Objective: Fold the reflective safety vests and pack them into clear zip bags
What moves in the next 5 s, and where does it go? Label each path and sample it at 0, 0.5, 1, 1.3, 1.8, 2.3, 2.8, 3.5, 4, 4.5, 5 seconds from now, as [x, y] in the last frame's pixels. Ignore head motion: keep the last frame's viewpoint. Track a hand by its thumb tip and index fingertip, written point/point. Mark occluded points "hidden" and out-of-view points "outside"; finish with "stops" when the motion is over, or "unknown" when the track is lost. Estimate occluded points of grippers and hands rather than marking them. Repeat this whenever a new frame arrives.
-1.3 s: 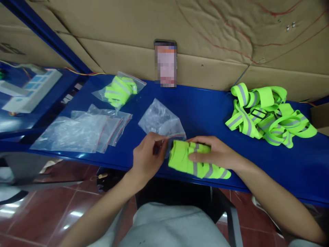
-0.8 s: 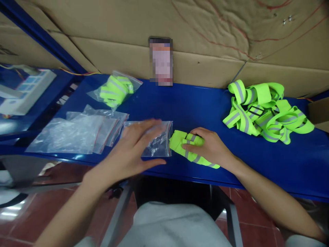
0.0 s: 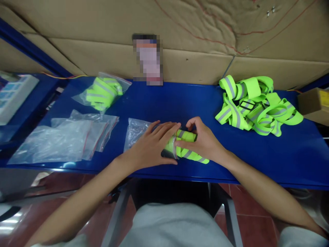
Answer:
folded neon reflective vest: [184, 146] [181, 138] [160, 134] [162, 140] [161, 133] [160, 143] [161, 137] [171, 143] [172, 149] stops
clear zip bag: [150, 139] [155, 136] [160, 132] [164, 138] [163, 130] [162, 141] [164, 134] [169, 140] [172, 146] [170, 144] [170, 144]
left hand: [178, 162]/[182, 125] [184, 151]/[182, 121] [194, 139]/[192, 111] [188, 134]/[186, 104] [176, 112]/[170, 115] [180, 119]/[175, 122] [175, 114]/[165, 115] [179, 118]/[181, 122] [183, 126]/[183, 128] [180, 120]/[181, 123] [179, 119]/[181, 122]
right hand: [176, 142]/[187, 128] [187, 125]/[188, 124] [187, 124]/[178, 129] [183, 136]/[177, 128] [185, 132]/[183, 120] [180, 143]/[174, 124] [184, 131]/[186, 118] [189, 125]/[190, 127] [185, 132]/[191, 133] [192, 125]/[194, 128] [193, 123]/[196, 127]

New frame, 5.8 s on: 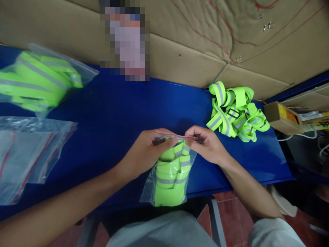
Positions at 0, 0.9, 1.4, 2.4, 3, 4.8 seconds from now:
folded neon reflective vest: [172, 174] [173, 173] [173, 173] [174, 176] [176, 158] outside
clear zip bag: [170, 170] [170, 170] [170, 169] [171, 174] [175, 157] outside
neon reflective strap vest with black buckle: [250, 120] [250, 120] [250, 120] [250, 120] [250, 120] [263, 121]
left hand: [181, 139]/[180, 141] [181, 139]/[182, 139] [177, 135]/[180, 136] [178, 138]/[177, 142] [172, 129]/[170, 132] [108, 127]/[112, 102]
right hand: [186, 142]/[187, 142] [181, 140]/[182, 141] [181, 140]/[183, 142] [181, 143]/[182, 143] [189, 137]/[193, 141] [244, 103]/[249, 96]

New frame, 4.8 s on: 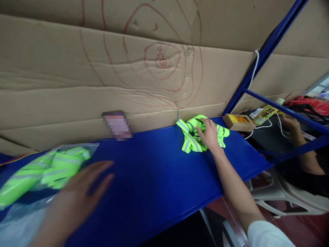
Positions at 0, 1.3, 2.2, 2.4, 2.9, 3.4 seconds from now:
neon reflective strap vest with black buckle: [212, 134] [228, 120] [168, 154] [177, 149] [187, 145] [214, 148]
left hand: [110, 179]/[111, 163] [150, 164]/[153, 164] [136, 162]/[135, 156] [134, 157]/[130, 156] [154, 163]/[152, 156] [189, 152]/[187, 135]
right hand: [196, 127]/[199, 121] [234, 95]/[239, 84] [193, 142]/[188, 132] [202, 138]/[205, 123] [207, 129]/[207, 115] [214, 109]/[206, 88]

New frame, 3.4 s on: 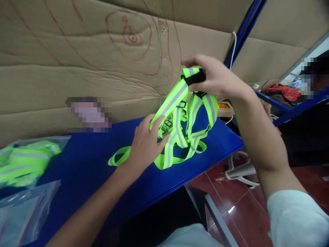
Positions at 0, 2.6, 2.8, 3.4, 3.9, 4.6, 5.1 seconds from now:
neon reflective strap vest with black buckle: [180, 123] [97, 190] [104, 193] [139, 171] [147, 173] [147, 182] [150, 184]
right hand: [188, 89]/[179, 68] [98, 147]/[107, 136] [81, 173]/[102, 164] [160, 117]/[155, 122] [142, 143]/[142, 142] [141, 153]/[139, 151] [142, 155]/[143, 156]

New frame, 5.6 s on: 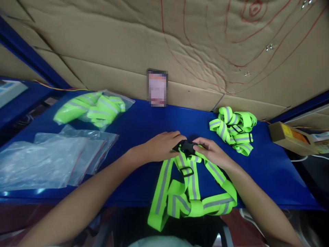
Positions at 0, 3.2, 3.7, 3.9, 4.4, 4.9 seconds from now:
neon reflective strap vest with black buckle: [190, 183] [165, 151] [169, 170] [178, 169] [175, 173] [175, 179]
right hand: [193, 146]/[191, 146] [266, 129]/[268, 121] [243, 159]/[243, 150] [261, 153]/[259, 143] [223, 213]/[210, 212] [257, 215]/[241, 208]

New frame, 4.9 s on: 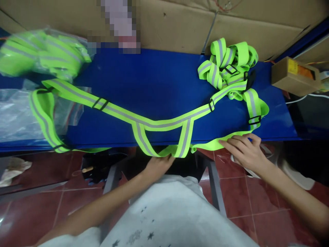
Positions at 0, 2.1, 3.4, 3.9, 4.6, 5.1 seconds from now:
neon reflective strap vest with black buckle: [162, 129] [166, 142] hidden [168, 117] [165, 115] [147, 119]
left hand: [167, 162]/[178, 156] [74, 112]/[62, 88] unknown
right hand: [235, 146]/[222, 142] [230, 89]/[246, 66] unknown

